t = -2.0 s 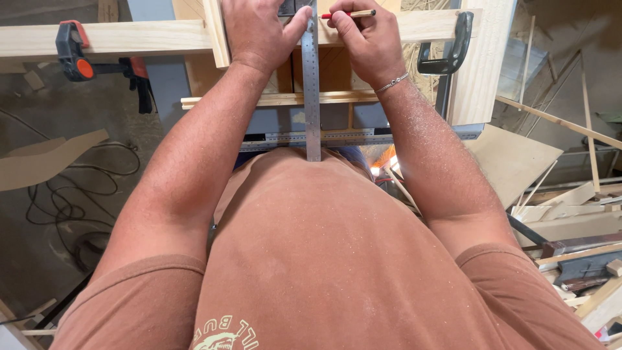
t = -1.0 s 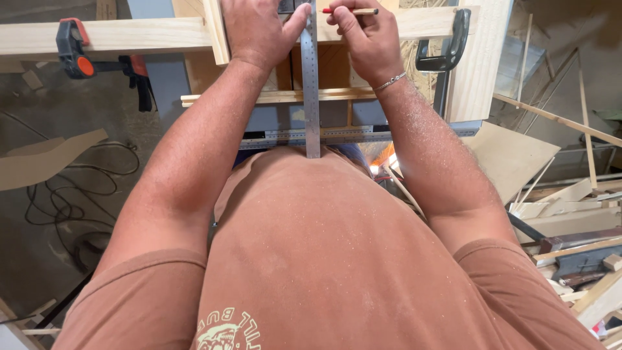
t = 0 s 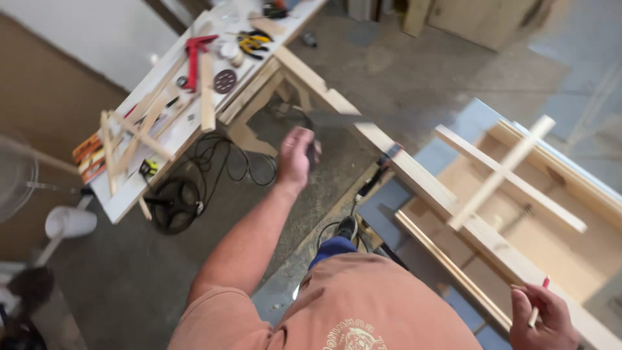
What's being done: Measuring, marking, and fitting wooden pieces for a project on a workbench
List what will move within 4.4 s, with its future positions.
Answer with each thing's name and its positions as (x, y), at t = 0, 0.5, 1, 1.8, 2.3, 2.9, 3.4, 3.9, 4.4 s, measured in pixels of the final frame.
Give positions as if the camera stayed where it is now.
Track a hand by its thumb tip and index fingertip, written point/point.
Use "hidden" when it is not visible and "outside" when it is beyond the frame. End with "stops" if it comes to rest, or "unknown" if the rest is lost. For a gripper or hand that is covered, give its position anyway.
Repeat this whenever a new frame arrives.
steel try square: (326, 120) (163, 103) (179, 112) hidden hidden hidden hidden hidden hidden
red-tipped pencil: (538, 301) (412, 204) (387, 198) (473, 268) (528, 317) (530, 303) (546, 284) (550, 283) (552, 280)
wooden cross assembly: (504, 171) (504, 171) (504, 171) (504, 171) (503, 166) (588, 184) (582, 194) (577, 198) (563, 212)
left hand: (310, 137)/(311, 142) (172, 126)/(178, 127) (195, 138)/(187, 130) (444, 193)/(442, 181) (478, 199)/(462, 197) (554, 219)/(541, 219) (545, 236)/(540, 225) (533, 239)/(531, 231) (540, 240)/(538, 231)
right hand: (519, 287)/(527, 286) (401, 205)/(404, 200) (376, 198)/(377, 194) (465, 257)/(454, 253) (523, 302)/(512, 300) (524, 285)/(513, 283) (538, 269)/(534, 267) (546, 273)/(537, 271) (545, 271)/(540, 269)

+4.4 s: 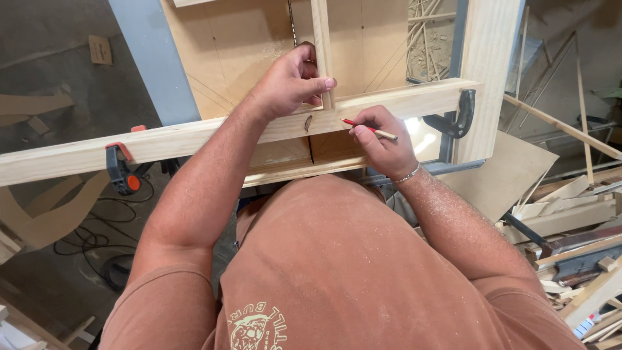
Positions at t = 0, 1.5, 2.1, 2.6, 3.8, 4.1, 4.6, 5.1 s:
red-tipped pencil: (370, 129) (355, 129) (351, 127) (350, 126) (351, 126) (368, 120) (362, 118) (368, 116)
wooden cross assembly: (322, 29) (324, 50) (324, 51) (324, 52) (325, 54) (324, 53) stops
right hand: (359, 127)/(356, 125) (344, 127)/(342, 124) (339, 125)/(339, 124) (338, 124)/(338, 123) (340, 124)/(339, 122) (355, 114)/(350, 118) (352, 111)/(349, 117) (358, 106)/(355, 116)

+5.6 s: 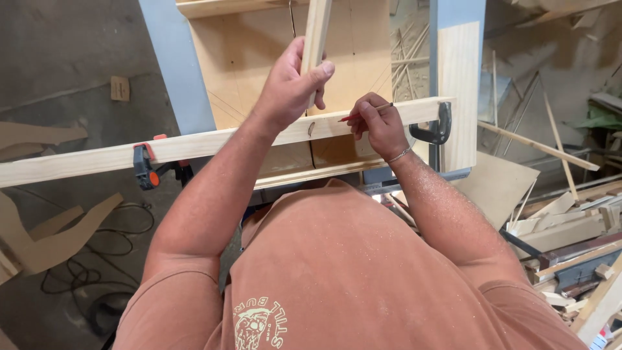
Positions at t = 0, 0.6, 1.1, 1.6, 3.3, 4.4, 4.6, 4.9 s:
wooden cross assembly: (318, 24) (364, 25) (414, 9) (389, 29) (379, 94) (98, 180) (98, 172) (24, 203)
left hand: (330, 69)/(323, 61) (346, 98)/(353, 96) (290, 154)/(278, 128) (286, 147)/(274, 130) outside outside outside (39, 297)/(40, 284)
right hand: (361, 103)/(355, 117) (364, 90)/(350, 90) (398, 68)/(398, 72) (366, 89)/(373, 88) (383, 152)/(387, 152) (148, 237)/(150, 223) (149, 228)/(137, 210) (85, 252)/(108, 241)

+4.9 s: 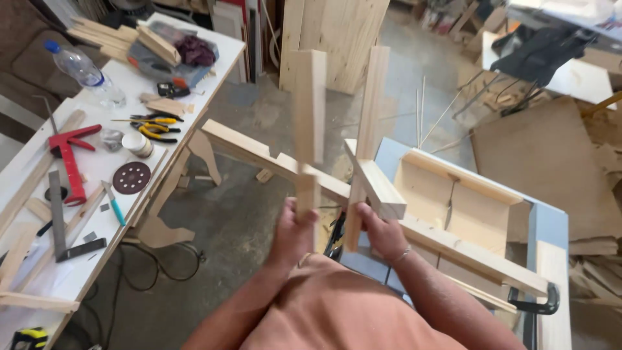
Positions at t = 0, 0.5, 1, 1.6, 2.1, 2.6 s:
wooden cross assembly: (363, 165) (395, 187) (422, 215) (402, 205) (354, 201) (262, 182)
short notched wooden piece: (309, 146) (421, 207) (473, 228) (464, 234) (358, 218) (102, 198)
left hand: (311, 211)/(303, 208) (404, 242)/(386, 231) (431, 256)/(411, 244) (421, 254)/(399, 246) (356, 246)/(342, 240) (153, 212)/(163, 216)
right hand: (357, 204)/(354, 211) (389, 226)/(381, 228) (426, 248)/(418, 230) (406, 246)/(398, 244) (356, 243)/(358, 253) (273, 225)/(270, 227)

